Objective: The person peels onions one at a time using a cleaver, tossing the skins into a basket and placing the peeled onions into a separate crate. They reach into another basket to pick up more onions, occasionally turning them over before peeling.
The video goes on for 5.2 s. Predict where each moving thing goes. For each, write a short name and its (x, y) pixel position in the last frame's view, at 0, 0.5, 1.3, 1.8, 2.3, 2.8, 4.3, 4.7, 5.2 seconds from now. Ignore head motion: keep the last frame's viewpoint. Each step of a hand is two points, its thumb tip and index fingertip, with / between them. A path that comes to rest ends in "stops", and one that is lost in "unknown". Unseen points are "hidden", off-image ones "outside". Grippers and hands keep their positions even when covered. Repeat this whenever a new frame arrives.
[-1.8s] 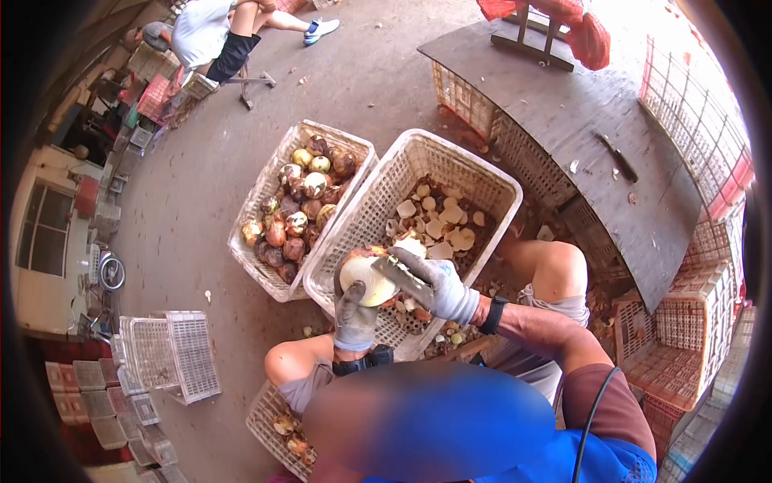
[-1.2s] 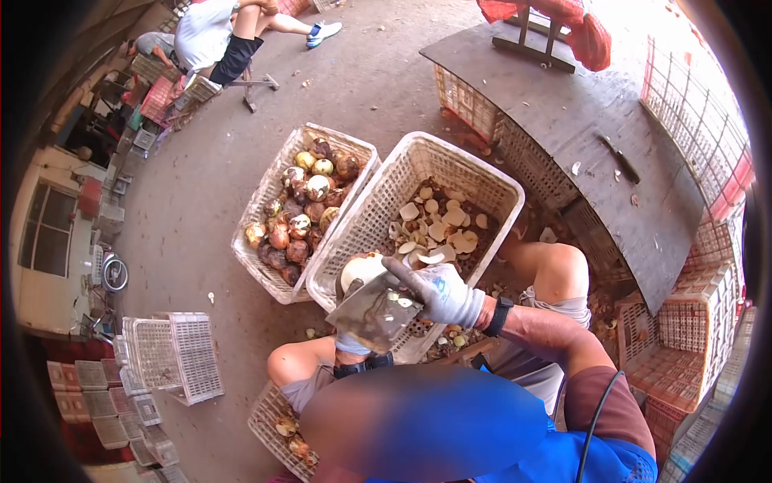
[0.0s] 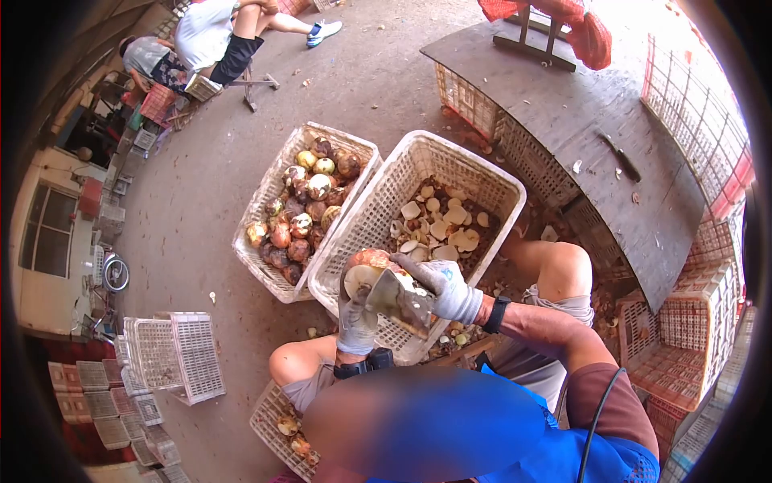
steel cleaver: (399, 302) (406, 261) (385, 322) (366, 304) (375, 252) (369, 324) (360, 255) (383, 245) (395, 252)
large white onion: (368, 275) (374, 285) (374, 282) (372, 271) (370, 278) (360, 287) (273, 436) (201, 471) hidden
left hand: (374, 292)/(364, 268) (367, 290)/(364, 265) (385, 289)/(379, 265) (391, 311)/(387, 280) (381, 291)/(358, 257) (363, 286)/(364, 272) (279, 401)/(251, 386) outside/(192, 463) outside
right hand: (407, 295)/(397, 257) (421, 276)/(406, 223) (423, 302)/(392, 263) (413, 293)/(384, 259) (399, 278)/(384, 254) (405, 305)/(375, 274) (386, 276)/(375, 265) (407, 261)/(405, 260) (419, 260)/(412, 258)

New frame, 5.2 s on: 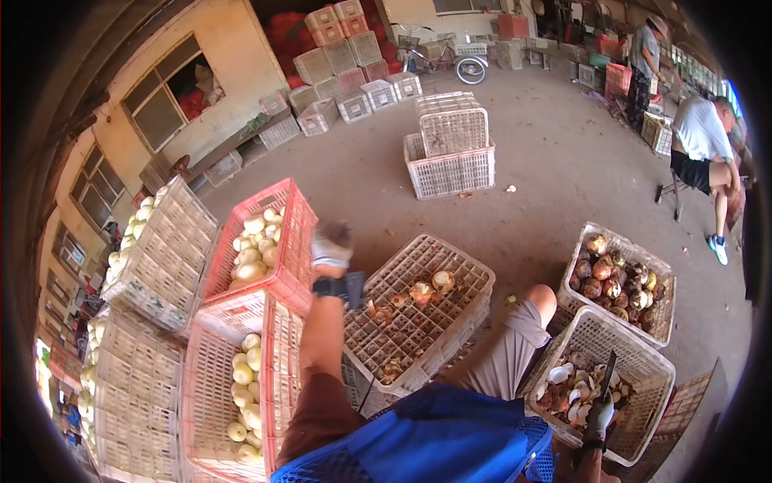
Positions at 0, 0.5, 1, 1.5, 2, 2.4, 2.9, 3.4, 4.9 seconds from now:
steel cleaver: (608, 377) (653, 368) (660, 372) (654, 380) (660, 373) (669, 368) (643, 386) (629, 378) (659, 391)
pale yellow mottled onion: (638, 298) (638, 298) (638, 298) (643, 294) (659, 305) (651, 371) (647, 361) (630, 361) (641, 388)
left hand: (318, 219)/(328, 223) (608, 230)/(611, 235) (640, 300)/(644, 291) (643, 302)/(644, 298) (658, 307)/(661, 293) (637, 382)/(658, 354) (638, 360)/(634, 377) (613, 361)/(613, 366) (619, 393)/(641, 360)
right hand: (602, 397)/(603, 391) (636, 382)/(637, 377) (650, 383)/(647, 380) (645, 390)/(642, 389) (650, 380)/(646, 378) (657, 386)/(645, 377) (636, 410)/(656, 395) (626, 409)/(643, 394) (643, 399)/(632, 400)

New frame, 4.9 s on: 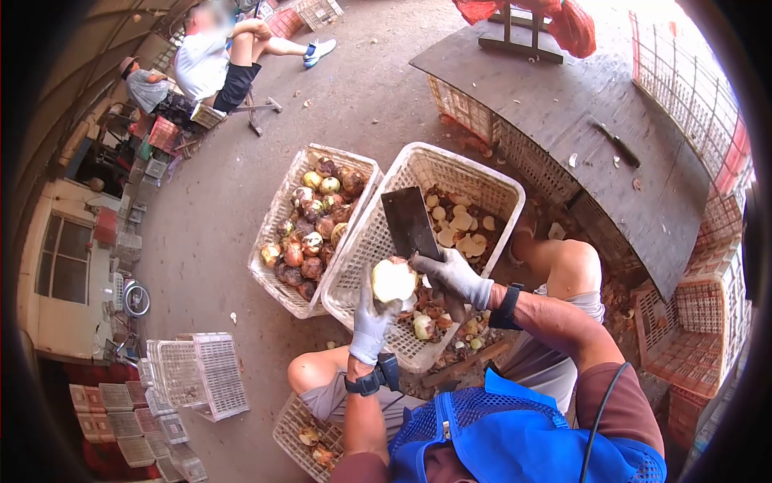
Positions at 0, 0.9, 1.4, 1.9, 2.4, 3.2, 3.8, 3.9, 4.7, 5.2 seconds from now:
steel cleaver: (410, 225) (377, 318) (388, 320) (402, 237) (398, 246) (401, 221) (389, 220) (385, 220) (400, 215) (376, 231)
pale yellow mottled onion: (393, 280) (381, 291) (374, 292) (382, 294) (363, 281) (251, 418) (303, 447) stops
left hand: (402, 301)/(363, 264) (382, 314)/(387, 296) (389, 318)/(388, 294) (387, 307)/(371, 266) (354, 287)/(353, 269) (267, 418)/(243, 412) (269, 389)/(257, 381) (265, 348)/(255, 337) (299, 246)/(287, 248) (273, 245)/(282, 236)
right hand: (415, 262)/(418, 271) (427, 312)/(413, 290) (416, 309)/(396, 272) (402, 275)/(402, 278) (403, 280)/(401, 268) (406, 258)/(409, 259) (390, 254)/(393, 259) (387, 254)/(389, 258) (397, 242)/(403, 246) (375, 260)/(381, 265)

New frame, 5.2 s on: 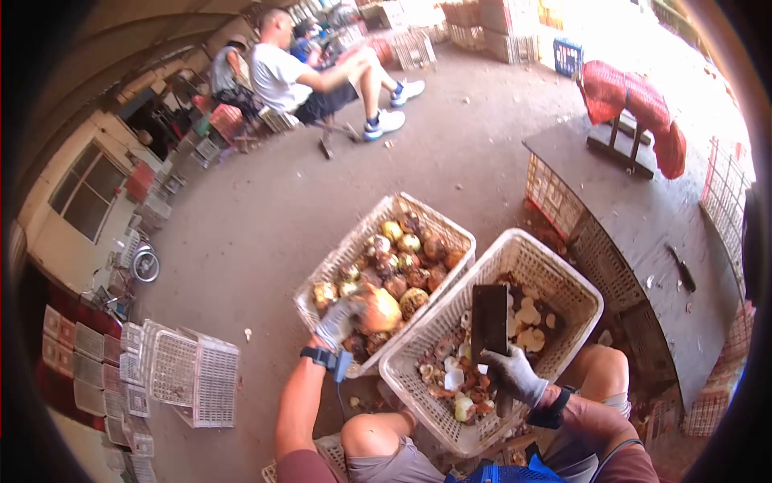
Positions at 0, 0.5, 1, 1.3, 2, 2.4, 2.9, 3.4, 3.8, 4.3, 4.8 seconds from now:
steel cleaver: (490, 324) (474, 347) (507, 337) (502, 416) (466, 409) (498, 349) (530, 338) (508, 415) (488, 383) (501, 366) (514, 353)
orange-skinned onion: (378, 310) (464, 404) (474, 381) (466, 394) (471, 390) (464, 387) (496, 386) (471, 381) (480, 388) (478, 381) (294, 426)
left hand: (361, 303)/(369, 293) (474, 396)/(466, 363) (485, 395)/(449, 349) (477, 405)/(458, 371) (459, 404)/(460, 378) (474, 403)/(446, 368) (502, 408)/(459, 366) (467, 407)/(447, 372) (482, 393)/(461, 369) (467, 383)/(467, 360) (307, 419)/(286, 402)
right hand: (483, 354)/(484, 358) (484, 377)/(461, 385) (505, 376)/(492, 377) (517, 418)/(519, 395) (517, 408)/(511, 392) (513, 378)/(514, 368) (523, 376)/(516, 368) (529, 417)/(531, 398) (525, 391)/(525, 377) (506, 404)/(502, 390) (511, 389)/(508, 386)

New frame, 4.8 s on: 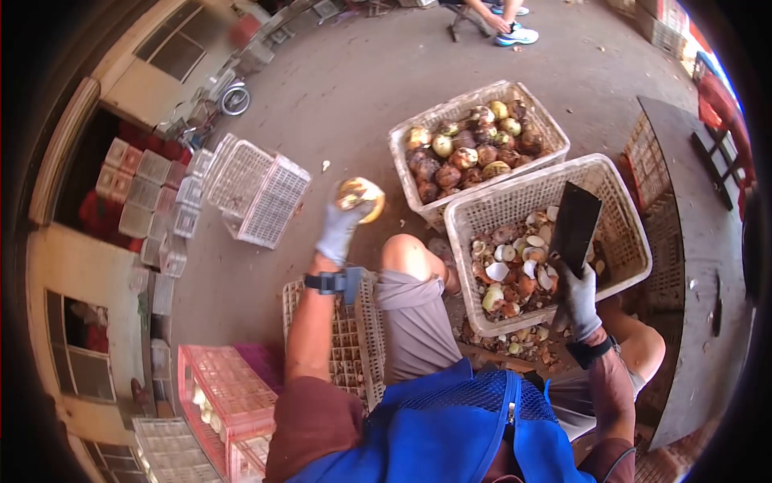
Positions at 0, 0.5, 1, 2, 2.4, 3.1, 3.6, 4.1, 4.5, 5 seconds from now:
steel cleaver: (574, 227) (568, 208) (557, 201) (559, 208) (558, 212) (526, 193) (512, 224) (572, 212) (597, 203) (546, 275)
orange-skinned onion: (359, 199) (298, 295) (308, 297) stops
brown and white patchy onion: (464, 157) (464, 157) (464, 157) (464, 157) (466, 151) (494, 166) (529, 203) (528, 218) (555, 226) (526, 225)
left hand: (373, 201)/(359, 183) (308, 303)/(299, 280) (363, 211)/(357, 197) (470, 164)/(463, 147) (470, 166)/(472, 147) (483, 175)/(498, 156) (524, 229)/(538, 219) (536, 234)/(532, 197) (547, 255)/(560, 191) (526, 240)/(526, 212)
right hand: (558, 261)/(556, 259) (555, 237)/(554, 239) (545, 227)/(545, 235) (550, 234)/(548, 235) (549, 236)/(549, 235) (537, 230)/(544, 201) (550, 258)/(558, 228) (563, 249)/(565, 244) (588, 230)/(571, 246) (565, 277)/(579, 246)

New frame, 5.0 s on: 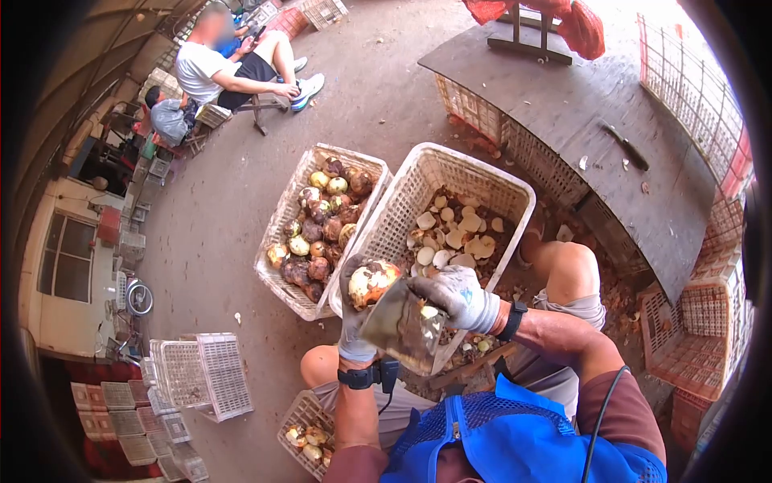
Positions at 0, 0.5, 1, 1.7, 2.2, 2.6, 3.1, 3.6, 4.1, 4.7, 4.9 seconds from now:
steel cleaver: (402, 326) (373, 303) (391, 259) (383, 307) (394, 272) (387, 302) (412, 254) (416, 249) (421, 257) (396, 257) (407, 241)
brown and white patchy onion: (374, 285) (374, 283) (369, 291) (377, 294) (375, 296) (382, 300) (385, 300) (379, 311) (386, 309) (392, 316) (388, 319)
left hand: (373, 306)/(368, 273) (351, 298)/(372, 281) (363, 297)/(365, 278) (355, 299)/(370, 284) (362, 299)/(366, 279) (375, 308)/(380, 288) (378, 306)/(378, 276) (376, 325)/(380, 273) (374, 312)/(379, 286) (385, 316)/(386, 277) (374, 321)/(391, 297)
right hand: (425, 309)/(411, 281) (432, 303)/(418, 278) (424, 283)/(423, 271) (423, 311)/(403, 288) (418, 301)/(406, 285) (428, 309)/(401, 281) (413, 293)/(404, 275) (413, 295)/(409, 294) (421, 306)/(416, 304) (421, 283)/(415, 263) (427, 269)/(422, 256)

